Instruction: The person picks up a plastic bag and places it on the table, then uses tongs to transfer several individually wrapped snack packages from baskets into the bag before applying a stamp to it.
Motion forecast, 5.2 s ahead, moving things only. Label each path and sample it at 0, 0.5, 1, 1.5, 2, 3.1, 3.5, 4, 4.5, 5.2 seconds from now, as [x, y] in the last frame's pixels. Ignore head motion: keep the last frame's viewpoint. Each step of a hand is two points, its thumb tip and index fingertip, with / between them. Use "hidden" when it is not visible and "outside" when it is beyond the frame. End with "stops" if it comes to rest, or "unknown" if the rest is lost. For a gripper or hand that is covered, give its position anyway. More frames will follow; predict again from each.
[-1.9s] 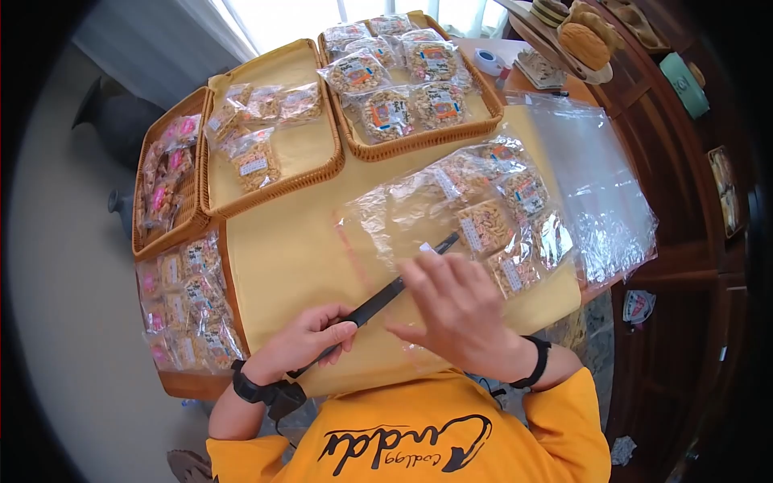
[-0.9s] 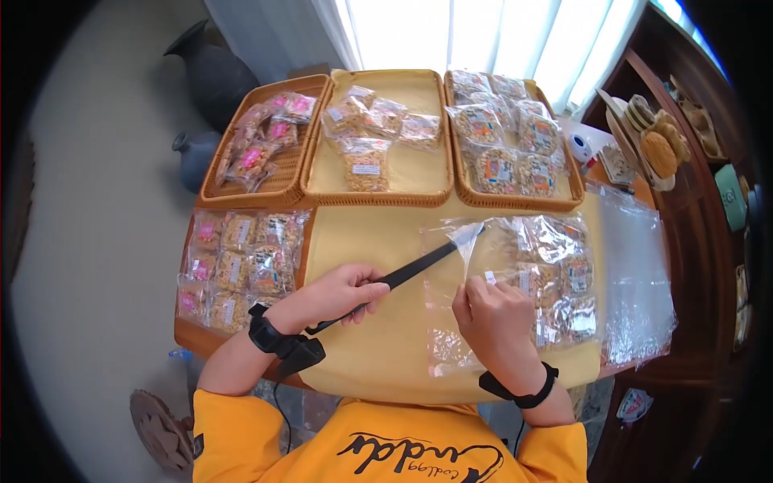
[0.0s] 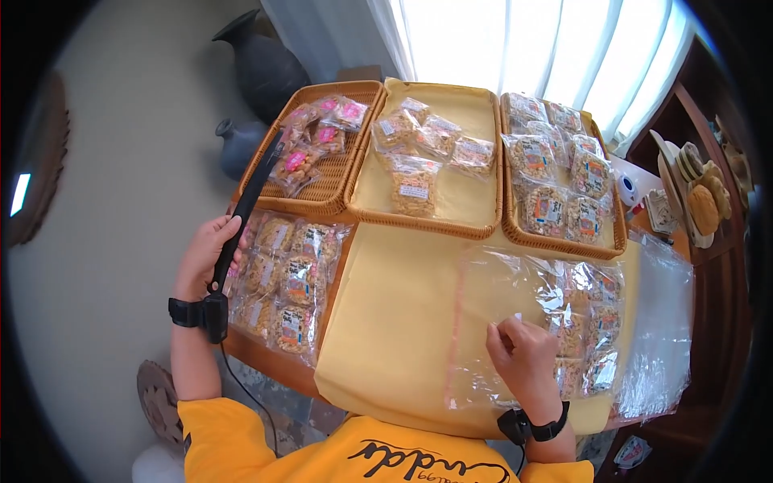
black tongs: [245, 205] [248, 210] [264, 199] [349, 330] [419, 309] [372, 298] [214, 227] [208, 235] [222, 224] [276, 262]
clear plastic bag filled with snacks: [540, 328] [541, 329] [541, 329] [552, 333] [557, 336] [546, 338] [536, 340] [537, 339] [540, 339] [544, 340]
pink-label snack packet: [292, 167] [292, 167] [295, 166] [442, 288] [515, 282] [511, 288] stops
pink-label snack packet: hidden hidden hidden hidden hidden [270, 159] [270, 159] [270, 159] [270, 159] [341, 186]
left hand: [238, 216]/[241, 228] [241, 206]/[253, 221] [259, 198]/[267, 208] [313, 339]/[315, 345] [396, 320]/[393, 326] [344, 307]/[350, 303] [210, 236]/[215, 243] [200, 232]/[205, 240] [219, 213]/[228, 226] [257, 284]/[259, 292]
right hand: [494, 329]/[506, 343] [495, 329]/[507, 343] [497, 329]/[507, 343] [504, 328]/[514, 346] [498, 338]/[510, 354] [487, 345]/[501, 359] stops

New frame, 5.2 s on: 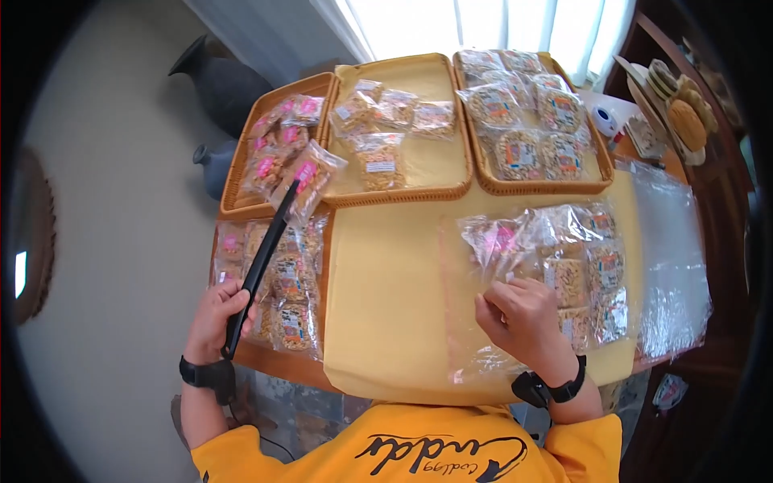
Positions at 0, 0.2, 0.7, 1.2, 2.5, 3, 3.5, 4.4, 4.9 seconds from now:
black tongs: [260, 264] [318, 314] [420, 325] [375, 318] [226, 250] [204, 249] [224, 226] [300, 302] [415, 359]
pink-label snack packet: [306, 178] [400, 262] [494, 286] [498, 294] stops
pink-label snack packet: [265, 170] [265, 170] [265, 170] [265, 170] [265, 170] [265, 170] [281, 158] [362, 250] [489, 343]
left hand: [247, 289]/[251, 296] [288, 333]/[291, 336] [384, 341]/[376, 348] [344, 340]/[349, 329] [222, 273]/[229, 277] [198, 255]/[201, 269] [215, 237]/[219, 249] [274, 325]/[279, 326] [380, 370]/[384, 364]

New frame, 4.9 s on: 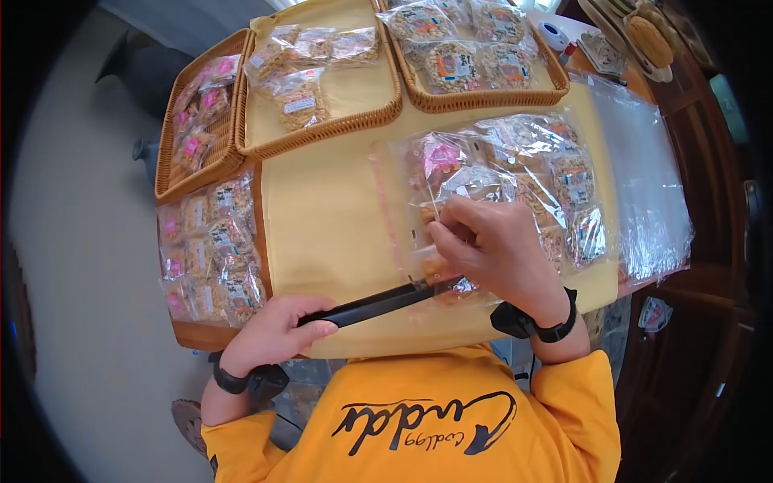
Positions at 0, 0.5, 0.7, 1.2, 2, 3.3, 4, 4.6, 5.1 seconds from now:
black tongs: [368, 308] [391, 307] [373, 299] [275, 242] [263, 98] [291, 95] stops
clear plastic bag filled with snacks: [495, 210] [496, 210] [496, 209] [494, 211] [501, 210] [470, 214] stops
pink-label snack packet: [449, 278] [464, 286] [467, 287] [427, 291] stops
small red stamp: [566, 54] [566, 54] [566, 54] [566, 54] [566, 54] [566, 54] [565, 57] [440, 214] [482, 158]
gray stamp cap: hidden hidden hidden hidden hidden hidden hidden [409, 235] [370, 220]
left hand: [332, 327]/[337, 320] [351, 323]/[346, 307] [331, 318]/[331, 305] [244, 282]/[253, 271] [260, 116]/[254, 105] [448, 270]/[424, 189] [418, 278]/[384, 177] [416, 267]/[394, 206] [387, 229]/[381, 232]
right hand: [444, 226]/[457, 230] [475, 258]/[474, 245] [475, 263]/[474, 248] [471, 287]/[464, 260] [463, 315]/[446, 271] [525, 247]/[547, 186] [563, 49]/[575, 44] [441, 217]/[434, 203] [477, 167]/[468, 158]

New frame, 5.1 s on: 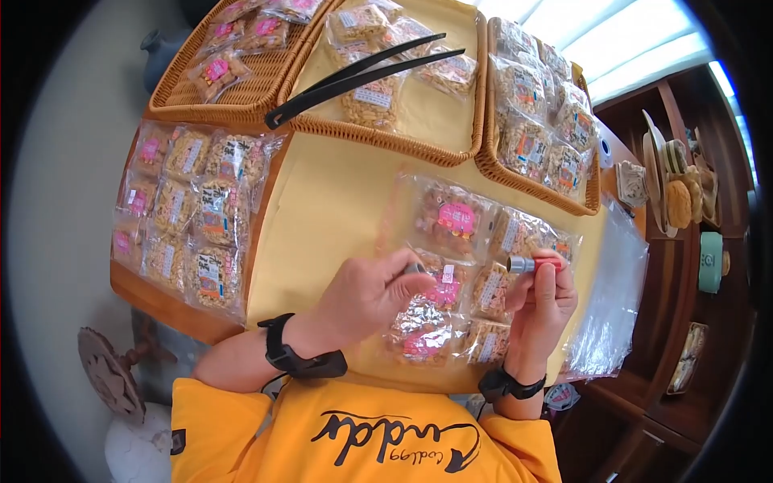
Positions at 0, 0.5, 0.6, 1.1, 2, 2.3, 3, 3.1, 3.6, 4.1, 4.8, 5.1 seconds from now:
clear plastic bag filled with snacks: [477, 280] [477, 280] [477, 280] [477, 280] [477, 280] [477, 280] [477, 280] [477, 280] [477, 280] [475, 280] [338, 305] [159, 234]
pink-label snack packet: [454, 219] [454, 219] [454, 219] [454, 219] [454, 219] [454, 219] [454, 219] [454, 219] [454, 219] [455, 217] [250, 205] [120, 154]
pink-label snack packet: [441, 287] [441, 287] [441, 287] [441, 287] [441, 287] [441, 287] [441, 287] [441, 287] [441, 287] [432, 284] [260, 302] [108, 225]
pink-label snack packet: [424, 342] [424, 342] [424, 342] [424, 342] [424, 342] [424, 342] [424, 342] [424, 342] [424, 342] [408, 337] [250, 371] [108, 283]
small red stamp: [539, 264] [462, 277] [462, 277] [515, 306] [461, 310] [640, 244] [611, 172] stops
gray stamp cap: [414, 270] [406, 254] [409, 257] [422, 280] [438, 303] [630, 231] hidden hidden hidden hidden hidden hidden
left hand: [435, 292]/[416, 284] [422, 258]/[414, 268] [424, 264]/[416, 268] [428, 299]/[424, 275] [437, 327]/[447, 283] [410, 242]/[406, 214] [403, 234]/[402, 218] [402, 232]/[398, 214] [382, 257]/[371, 246] [384, 259]/[373, 256] [188, 251]/[184, 248] [73, 207]/[78, 210]
right hand: [530, 269]/[525, 256] [455, 285]/[462, 266] [454, 284]/[459, 266] [490, 309]/[506, 285] [456, 320]/[466, 297] [637, 243]/[642, 235] [622, 172]/[624, 176] [631, 195]/[629, 197] [566, 294]/[556, 314] [558, 312]/[553, 330] [510, 337]/[502, 355] [254, 244]/[266, 259]

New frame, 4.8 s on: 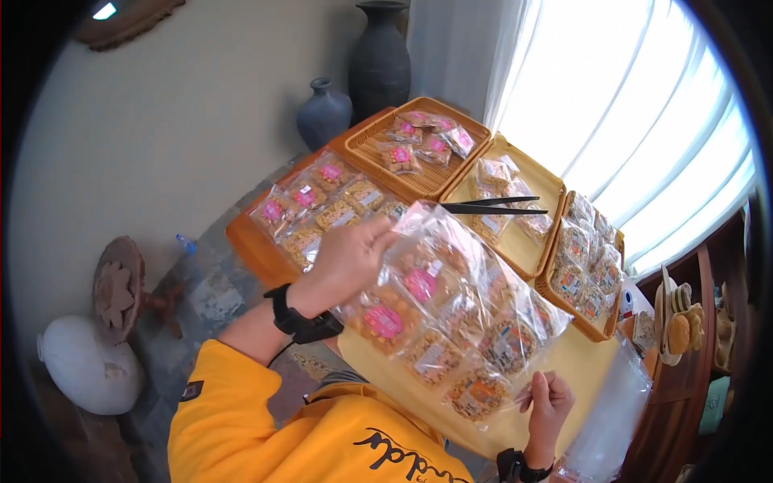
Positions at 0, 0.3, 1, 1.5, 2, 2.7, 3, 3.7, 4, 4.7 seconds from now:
clear plastic bag filled with snacks: [447, 315] [345, 221] [341, 222] [373, 231] stops
pink-label snack packet: [429, 239] [338, 158] [330, 168] hidden hidden hidden hidden hidden hidden hidden
pink-label snack packet: [418, 284] [307, 188] [299, 189] hidden hidden hidden hidden hidden hidden hidden
pink-label snack packet: [382, 321] [277, 218] [273, 214] hidden hidden hidden hidden hidden hidden hidden
clear plastic bag with pink seal strip: hidden hidden hidden [601, 423] [601, 423] [601, 420] [602, 425] [552, 414] [542, 409] [519, 381]
left hand: [393, 237]/[385, 235] [285, 154]/[280, 159] [282, 171]/[281, 181] [306, 154]/[301, 137] [491, 321]/[493, 314] [481, 322]/[486, 316] [480, 323]/[484, 318] [482, 325]/[485, 317] [484, 327]/[488, 317] [498, 228]/[495, 209]
right hand: [537, 373]/[528, 388] [419, 260]/[414, 274] [386, 255]/[383, 274] [450, 345]/[455, 349] [572, 445]/[599, 441] [582, 451]/[581, 454] [589, 428]/[585, 434] [522, 429]/[550, 418] [539, 415]/[543, 419] [512, 351]/[517, 361]

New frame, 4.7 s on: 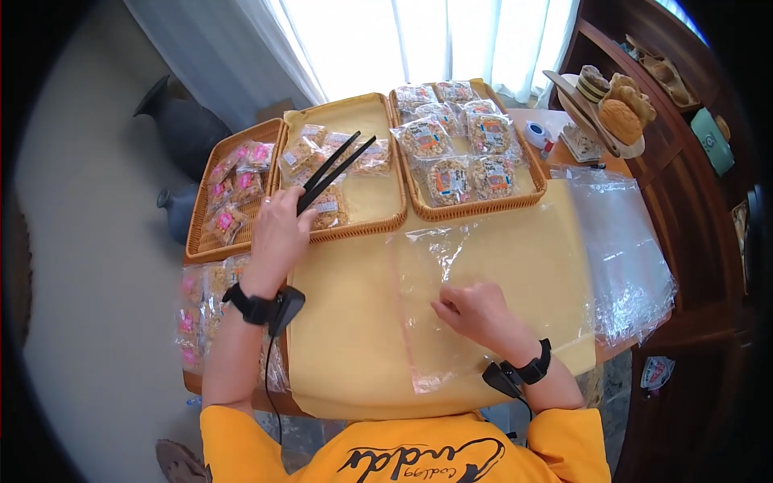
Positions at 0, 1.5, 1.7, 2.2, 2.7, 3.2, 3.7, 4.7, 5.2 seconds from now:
black tongs: [316, 184] [354, 204] [366, 205] [293, 256] [338, 344] [350, 334] [392, 314] [410, 295] [423, 292]
clear plastic bag with pink seal strip: [495, 296] [487, 295] [487, 296] [491, 296] [491, 305] stops
round snack packet with orange and blue label: [448, 181] [448, 181] [450, 182] [374, 188] [407, 288] [443, 274] [491, 275] [535, 249] [544, 245]
left hand: [317, 216]/[302, 203] [346, 216]/[333, 225] [356, 217]/[344, 227] [278, 288]/[281, 295] [313, 370]/[313, 376] [333, 358]/[336, 363] [376, 332]/[376, 339] [397, 315]/[396, 319] [412, 309]/[408, 318]

